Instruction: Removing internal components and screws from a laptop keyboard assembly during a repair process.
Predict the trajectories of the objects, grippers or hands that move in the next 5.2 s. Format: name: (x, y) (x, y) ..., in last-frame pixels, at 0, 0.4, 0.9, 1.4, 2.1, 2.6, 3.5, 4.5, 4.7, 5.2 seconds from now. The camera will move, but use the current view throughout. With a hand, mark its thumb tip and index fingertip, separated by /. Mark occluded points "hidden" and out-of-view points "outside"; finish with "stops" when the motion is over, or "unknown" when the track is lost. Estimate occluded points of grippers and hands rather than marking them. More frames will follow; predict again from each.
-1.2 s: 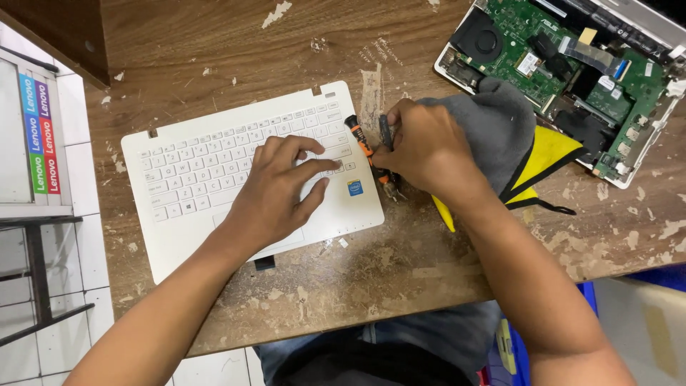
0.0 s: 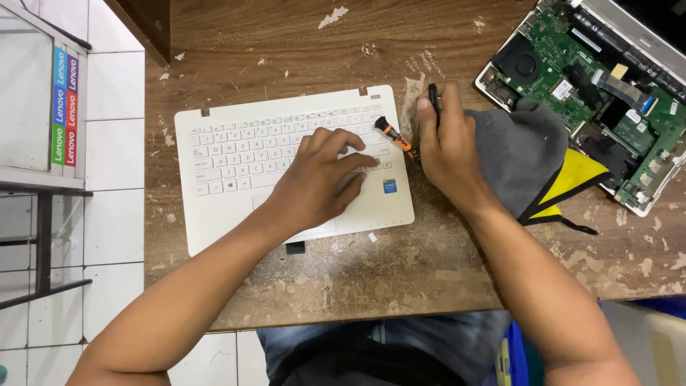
black curved tweezers: (434, 102) (433, 103) (444, 97) (401, 149) (413, 128) (412, 114) (412, 115) (429, 119) (429, 122) (425, 108)
orange and black screwdriver: (400, 140) (394, 154) (401, 208) (431, 238) stops
small white keycap: (376, 166) (376, 166) (376, 166) (376, 166) (376, 166) (376, 166) (376, 166) (378, 169) (378, 169) (382, 181)
left hand: (358, 176)/(371, 167) (358, 177)/(371, 166) (359, 177)/(370, 166) (360, 177)/(370, 166) (362, 174)/(369, 162) (362, 171)/(367, 158) (363, 171)/(365, 166) (371, 169)/(374, 166) (370, 169)/(371, 168) (375, 173)/(382, 174)
right hand: (427, 103)/(423, 102) (425, 100)/(416, 99) (436, 94)/(427, 89) (385, 149)/(396, 159) (387, 140)/(393, 140) (394, 132)/(395, 135) (394, 131)/(392, 134) (407, 135)/(409, 136) (409, 137)/(410, 136) (411, 132)/(416, 145)

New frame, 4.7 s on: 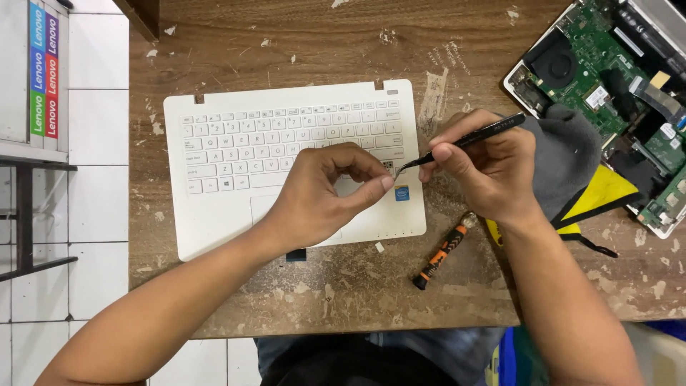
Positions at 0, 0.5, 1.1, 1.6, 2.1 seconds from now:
black curved tweezers: (467, 139) (458, 118) (423, 136) stops
small white keycap: (393, 178) (399, 194) (394, 203) (399, 184) (401, 189)
left hand: (388, 182)/(388, 179) (395, 190)/(402, 191) (394, 198)/(401, 202) (397, 188)/(400, 183) (398, 194)/(403, 189)
right hand: (434, 147)/(433, 145) (433, 138)/(436, 153) (420, 149)/(445, 161) (403, 180)/(401, 180) (403, 181)/(405, 186)

